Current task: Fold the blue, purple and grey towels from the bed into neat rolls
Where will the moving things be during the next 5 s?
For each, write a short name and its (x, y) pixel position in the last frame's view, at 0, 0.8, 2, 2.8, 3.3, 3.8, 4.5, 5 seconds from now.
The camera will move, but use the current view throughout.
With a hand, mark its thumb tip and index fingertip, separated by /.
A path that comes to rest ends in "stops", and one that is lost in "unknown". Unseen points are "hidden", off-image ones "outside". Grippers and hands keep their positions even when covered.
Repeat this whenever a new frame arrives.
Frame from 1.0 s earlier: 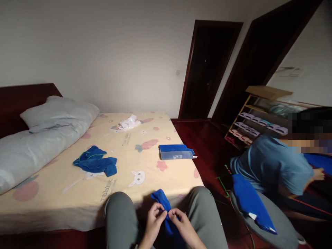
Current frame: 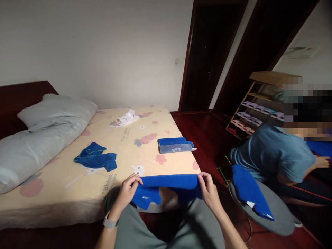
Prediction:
bright blue towel: (169, 184) (172, 188) (156, 175) (155, 176) (155, 178) (154, 175) (155, 173) (159, 174)
left hand: (138, 180)/(142, 184) (117, 175)/(120, 173) (124, 162)/(124, 161) (113, 179)/(111, 178) (113, 164)/(109, 163) (119, 161)/(117, 161) (117, 170)/(112, 171) (112, 185)/(111, 183)
right hand: (199, 177)/(198, 176) (206, 181)/(210, 180) (187, 155)/(188, 155) (196, 178)/(199, 181) (198, 177)/(200, 180) (198, 177)/(200, 181) (202, 169)/(202, 171) (190, 155)/(193, 157)

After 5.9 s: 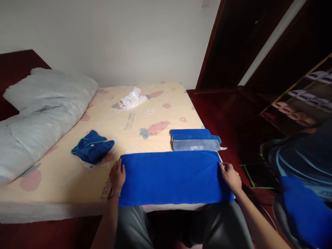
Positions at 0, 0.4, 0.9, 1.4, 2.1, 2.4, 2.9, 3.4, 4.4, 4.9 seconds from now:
bright blue towel: (174, 178) (170, 177) (170, 178) (172, 177) (167, 178) (159, 180) (163, 176) (165, 179) (170, 177) (167, 178)
left hand: (122, 167)/(121, 160) (114, 194)/(112, 189) (122, 160)/(120, 159) (123, 154)/(123, 154) (127, 155)/(128, 156) (124, 157)/(125, 156) (196, 183)/(193, 175) (235, 194)/(241, 192) (221, 196)/(221, 189) (210, 198)/(210, 200)
right hand: (220, 163)/(223, 165) (233, 186)/(234, 188) (214, 153)/(216, 156) (218, 152)/(220, 154) (198, 153)/(202, 154) (179, 154)/(182, 156) (216, 148)/(220, 151) (219, 149)/(220, 150) (218, 149)/(220, 151) (206, 144)/(207, 147)

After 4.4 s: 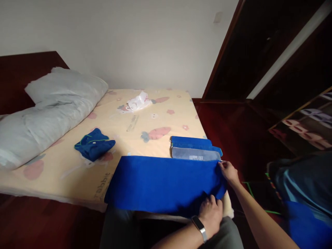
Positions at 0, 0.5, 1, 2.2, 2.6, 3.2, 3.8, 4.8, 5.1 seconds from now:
bright blue towel: (166, 185) (162, 185) (136, 189) (132, 209) outside (161, 184) stops
left hand: (216, 212)/(218, 205) (204, 213)/(204, 215) (111, 202)/(113, 203) (81, 228)/(83, 225) (96, 206)/(97, 204) (140, 170)/(139, 173) (133, 209)/(132, 213) (142, 159)/(142, 160) (144, 156)/(143, 158)
right hand: (219, 162)/(220, 164) (205, 155)/(207, 158) (131, 155)/(128, 153) (179, 193)/(181, 189) (220, 229)/(224, 227) (188, 175)/(187, 175) (192, 217)/(191, 224) (181, 157)/(181, 159) (181, 155)/(181, 158)

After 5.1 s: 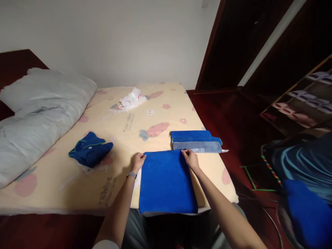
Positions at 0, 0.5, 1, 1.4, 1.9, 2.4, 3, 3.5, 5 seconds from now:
bright blue towel: (166, 181) (167, 180) (166, 181) (165, 185) (166, 183) (166, 180) (167, 188) (166, 182) (165, 179)
left hand: (145, 155)/(144, 157) (142, 164)/(142, 163) (143, 206)/(140, 208) (141, 211)/(142, 207) (139, 214)/(143, 207) (138, 211)/(141, 205) (138, 222)/(147, 215) (140, 202)/(141, 199) (144, 208)/(148, 195)
right hand: (182, 150)/(183, 153) (190, 159)/(190, 160) (196, 209)/(198, 212) (199, 213)/(197, 210) (198, 215)/(193, 205) (200, 209)/(195, 204) (203, 218)/(195, 213) (198, 201)/(194, 200) (192, 206)/(188, 191)

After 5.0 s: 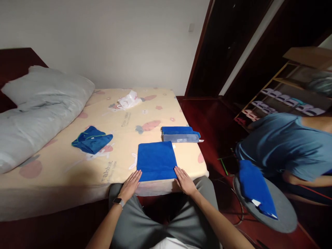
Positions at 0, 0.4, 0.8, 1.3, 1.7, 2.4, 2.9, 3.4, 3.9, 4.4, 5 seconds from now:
left hand: (140, 182)/(143, 173) (136, 182)/(142, 176) (137, 172)/(138, 169) (136, 169)/(138, 163) (139, 172)/(138, 167) (144, 172)/(146, 163) (149, 177)/(148, 166) (155, 174)/(155, 164) (142, 174)/(144, 165) (137, 171)/(143, 165) (137, 170)/(137, 165)
right hand: (176, 179)/(173, 169) (178, 179)/(173, 171) (178, 169)/(176, 167) (179, 164)/(176, 165) (177, 165)/(176, 162) (174, 166)/(173, 160) (170, 173)/(169, 163) (157, 173)/(158, 162) (172, 170)/(171, 161) (178, 167)/(172, 162) (178, 167)/(176, 166)

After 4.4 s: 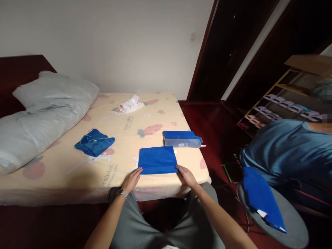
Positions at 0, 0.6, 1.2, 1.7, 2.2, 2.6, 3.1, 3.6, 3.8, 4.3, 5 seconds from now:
left hand: (138, 175)/(144, 169) (138, 174)/(138, 169) (139, 169)/(139, 165) (152, 172)/(156, 163) (156, 175)/(157, 165) (147, 175)/(149, 165) (138, 170)/(142, 165) (139, 164)/(140, 160) (139, 164)/(142, 159) (154, 169)/(158, 160) (144, 156)/(143, 159)
right hand: (180, 172)/(174, 167) (179, 172)/(177, 171) (178, 167)/(178, 163) (178, 167)/(178, 163) (163, 174)/(162, 164) (174, 173)/(172, 163) (178, 169)/(174, 164) (179, 163)/(177, 160) (179, 163)/(177, 161) (167, 170)/(162, 162) (177, 157)/(175, 157)

